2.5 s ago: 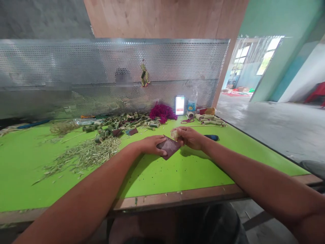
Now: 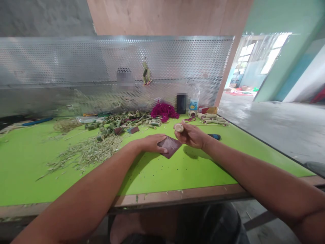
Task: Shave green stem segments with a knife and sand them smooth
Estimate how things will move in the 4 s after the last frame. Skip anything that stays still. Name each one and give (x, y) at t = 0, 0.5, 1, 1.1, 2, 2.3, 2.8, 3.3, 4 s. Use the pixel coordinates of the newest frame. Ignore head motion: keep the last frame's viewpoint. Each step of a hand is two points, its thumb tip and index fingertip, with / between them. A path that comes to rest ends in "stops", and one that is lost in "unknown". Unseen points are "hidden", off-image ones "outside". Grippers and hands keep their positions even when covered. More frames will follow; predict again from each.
short pale green stem segment: (178, 129) (175, 131) (172, 132) (173, 135) (165, 144) (166, 145) (167, 144) (169, 141) (172, 139)
right hand: (179, 120)/(178, 130) (179, 130)/(179, 128) (175, 131)/(172, 127) (173, 132)/(172, 132) (170, 145)/(165, 146) (170, 146)/(168, 147) (169, 145)/(167, 145) stops

